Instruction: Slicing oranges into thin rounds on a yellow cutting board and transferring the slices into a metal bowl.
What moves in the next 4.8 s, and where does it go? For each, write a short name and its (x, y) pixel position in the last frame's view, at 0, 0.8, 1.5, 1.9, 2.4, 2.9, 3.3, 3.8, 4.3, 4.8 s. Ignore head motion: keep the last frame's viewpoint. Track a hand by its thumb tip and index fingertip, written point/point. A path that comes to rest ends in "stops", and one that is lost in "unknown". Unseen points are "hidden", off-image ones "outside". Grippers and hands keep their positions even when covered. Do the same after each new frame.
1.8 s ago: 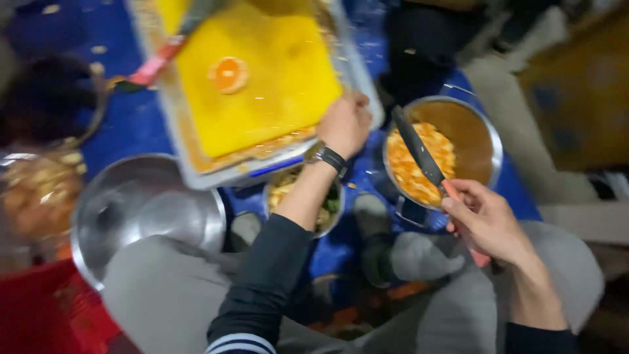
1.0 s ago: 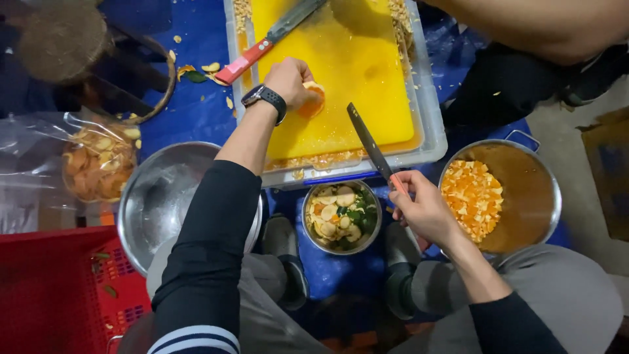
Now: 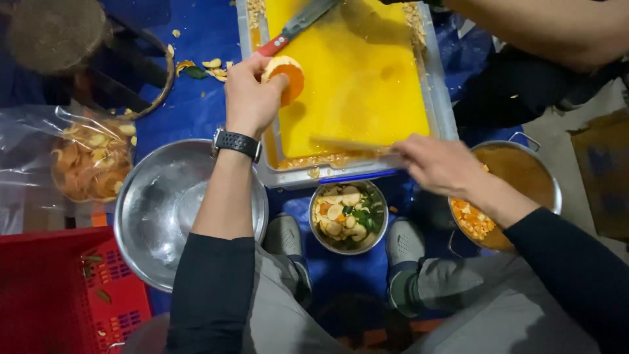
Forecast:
knife with salmon-pink handle: (374, 149) (388, 85) (372, 121) (373, 161) (389, 159) (372, 156) (364, 152) (357, 160) (363, 171) (397, 179)
peeled orange half: (284, 80) (288, 77) (288, 78) (300, 85) (341, 129) (338, 127) (338, 127) (341, 124) (340, 125) (345, 127)
left hand: (282, 76)/(285, 72) (287, 71)/(283, 66) (288, 72)/(284, 65) (296, 79)/(291, 75) (329, 121)/(328, 111) (330, 124)/(326, 114) (330, 125)/(322, 117) (324, 122)/(322, 119) (318, 123)/(319, 118) (328, 142)/(343, 114)
right hand: (407, 161)/(394, 153) (406, 95)/(407, 96) (397, 138)/(396, 124) (402, 175)/(391, 157) (405, 176)/(397, 179) (379, 178)/(380, 181) (367, 172)/(366, 172) (364, 182)/(366, 188) (376, 203)/(376, 205) (409, 196)/(399, 200)

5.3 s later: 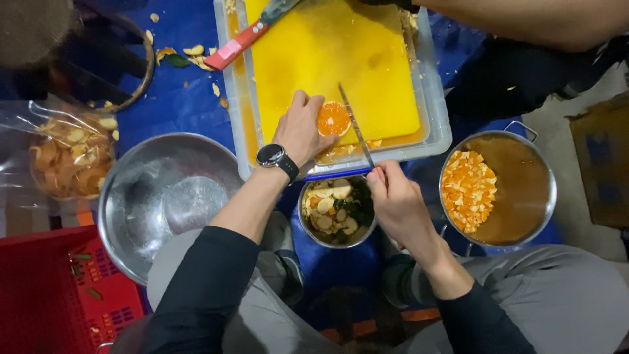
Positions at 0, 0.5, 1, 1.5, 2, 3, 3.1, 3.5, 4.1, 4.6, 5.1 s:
knife with salmon-pink handle: (366, 152) (346, 143) (351, 153) (333, 145) (383, 146) (351, 165) (355, 159) (487, 206) (513, 213) (389, 179) (450, 188)
peeled orange half: (333, 120) (333, 119) (334, 119) (332, 118) (336, 116) (327, 100) (331, 91) (483, 131) hidden hidden hidden
left hand: (335, 139)/(321, 100) (332, 137)/(323, 103) (329, 139)/(317, 108) (318, 139)/(315, 110) (332, 137)/(322, 103) (335, 98)/(332, 85) (339, 89)/(336, 75) (487, 130)/(495, 115) (480, 126)/(483, 116) (336, 127)/(331, 117) (409, 115)/(408, 106)
right hand: (370, 173)/(369, 175) (350, 159)/(351, 167) (354, 178)/(358, 181) (337, 169)/(341, 176) (389, 160)/(384, 160) (356, 164)/(347, 173) (361, 161)/(352, 170) (495, 213)/(476, 215) (513, 234)/(508, 223) (401, 192)/(394, 201) (463, 210)/(452, 229)

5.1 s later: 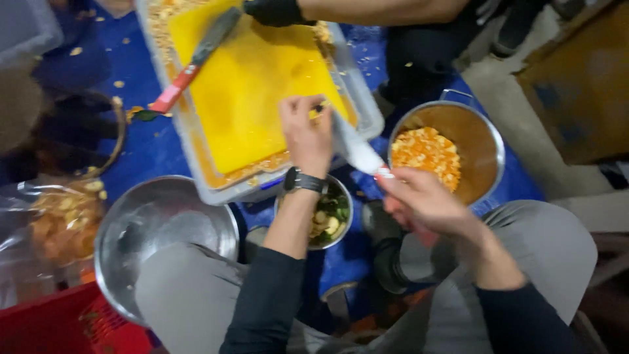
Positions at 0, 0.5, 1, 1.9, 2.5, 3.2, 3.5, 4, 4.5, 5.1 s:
knife with salmon-pink handle: (370, 161) (483, 179) (453, 149) (317, 129) (320, 134) (343, 137) (327, 125) (285, 160) (277, 163) (270, 172)
peeled orange half: hidden hidden hidden hidden (225, 7) (225, 7) (270, 96) (234, 135) stops
left hand: (326, 108)/(321, 101) (416, 154)/(416, 139) (282, 118)/(278, 107) (230, 129)/(221, 116) (226, 143)/(218, 130) (257, 132)/(243, 111) (282, 126)/(268, 94) (257, 157)/(238, 128) (260, 155)/(243, 125) (257, 155)/(240, 135)
right hand: (383, 177)/(382, 197) (498, 191)/(494, 200) (468, 165)/(482, 182) (333, 149)/(337, 138) (340, 155)/(341, 143) (372, 155)/(369, 151) (336, 136)/(337, 140) (294, 174)/(300, 181) (286, 185)/(298, 192) (278, 195)/(286, 197)

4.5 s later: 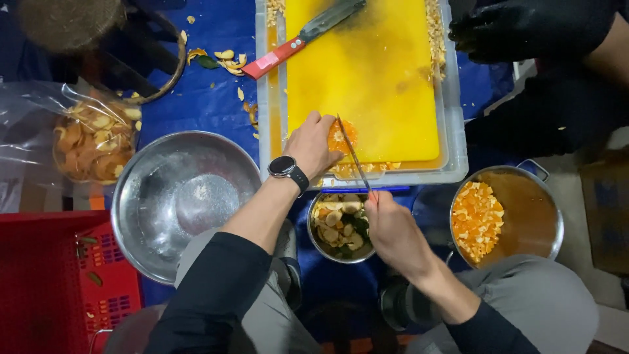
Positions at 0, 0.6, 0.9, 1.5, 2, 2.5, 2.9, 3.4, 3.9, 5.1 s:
knife with salmon-pink handle: (362, 175) (350, 182) (344, 168) (400, 226) (383, 174) (362, 170) (371, 182) (351, 172) (382, 170) (385, 176)
peeled orange half: (341, 136) (338, 138) (337, 139) (344, 146) (351, 140) (349, 139) (349, 139) (349, 139) (350, 137) (358, 134)
left hand: (340, 157)/(334, 121) (334, 155)/(324, 128) (334, 155)/(324, 129) (330, 140)/(351, 129) (350, 160)/(337, 122) (347, 158)/(340, 123) (341, 157)/(334, 125) (338, 154)/(333, 127) (340, 161)/(334, 122) (345, 141)/(339, 109)
right hand: (366, 202)/(370, 211) (355, 209)/(356, 211) (348, 186)/(348, 192) (411, 250)/(412, 272) (382, 199)/(381, 198) (361, 188)/(361, 194) (374, 205)/(372, 206) (355, 191)/(355, 198) (382, 194)/(382, 197) (386, 189)/(387, 190)

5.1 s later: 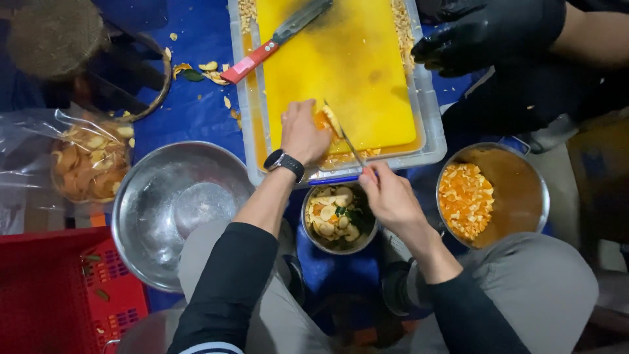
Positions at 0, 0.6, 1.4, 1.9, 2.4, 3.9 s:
knife with salmon-pink handle: (359, 159) (359, 165) (382, 169) (545, 253) (519, 213) (347, 130)
peeled orange half: (326, 121) (328, 114) (363, 98) (464, 176) hidden hidden
left hand: (322, 133)/(314, 103) (333, 107)/(325, 97) (368, 93)/(371, 80) (471, 172)/(469, 168) (454, 176)/(467, 164) (293, 141)/(280, 117)
right hand: (363, 172)/(366, 174) (367, 172)/(357, 177) (389, 170)/(380, 170) (540, 269)/(525, 269) (516, 232)/(511, 223) (443, 94)/(460, 69)

